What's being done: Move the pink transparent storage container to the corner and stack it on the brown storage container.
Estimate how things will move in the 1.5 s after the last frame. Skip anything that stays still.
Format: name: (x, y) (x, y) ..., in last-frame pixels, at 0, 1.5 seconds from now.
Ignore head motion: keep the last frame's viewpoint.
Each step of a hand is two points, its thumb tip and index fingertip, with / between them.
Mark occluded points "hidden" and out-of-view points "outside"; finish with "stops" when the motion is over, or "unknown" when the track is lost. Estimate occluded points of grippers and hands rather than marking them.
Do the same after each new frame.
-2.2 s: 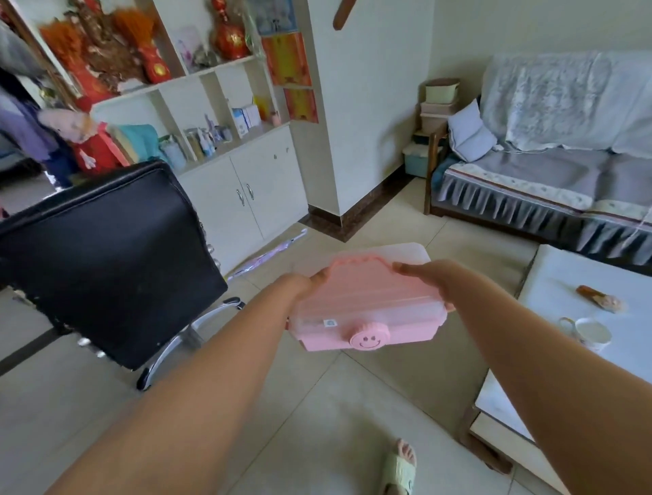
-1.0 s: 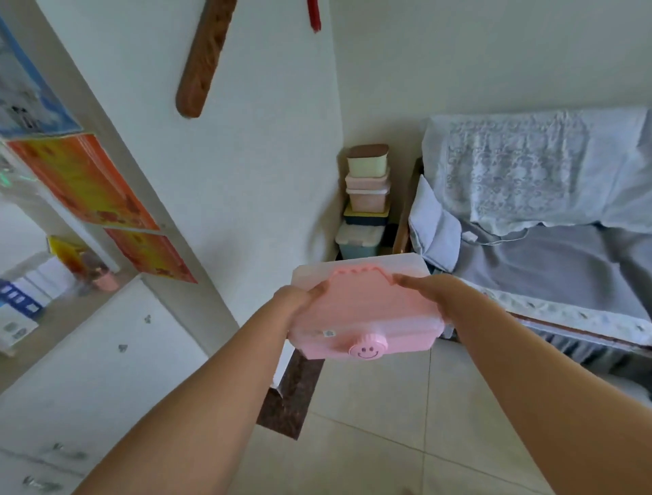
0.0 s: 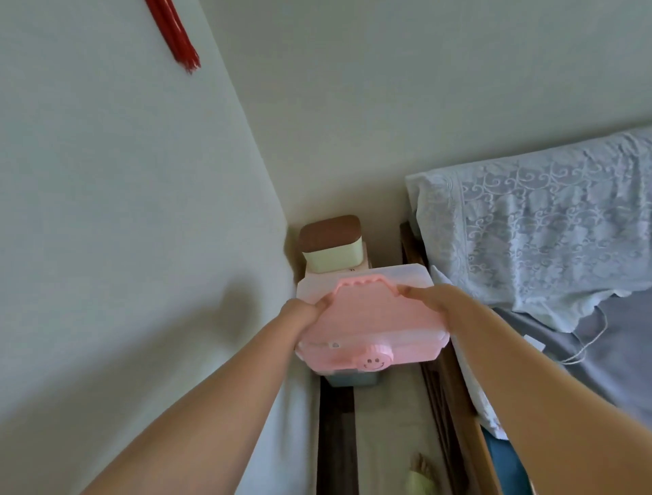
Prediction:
pink transparent storage container: (371, 319) (326, 211)
left hand: (336, 289)/(310, 311) (309, 204)/(295, 218)
right hand: (391, 283)/(416, 287) (338, 197)/(353, 206)

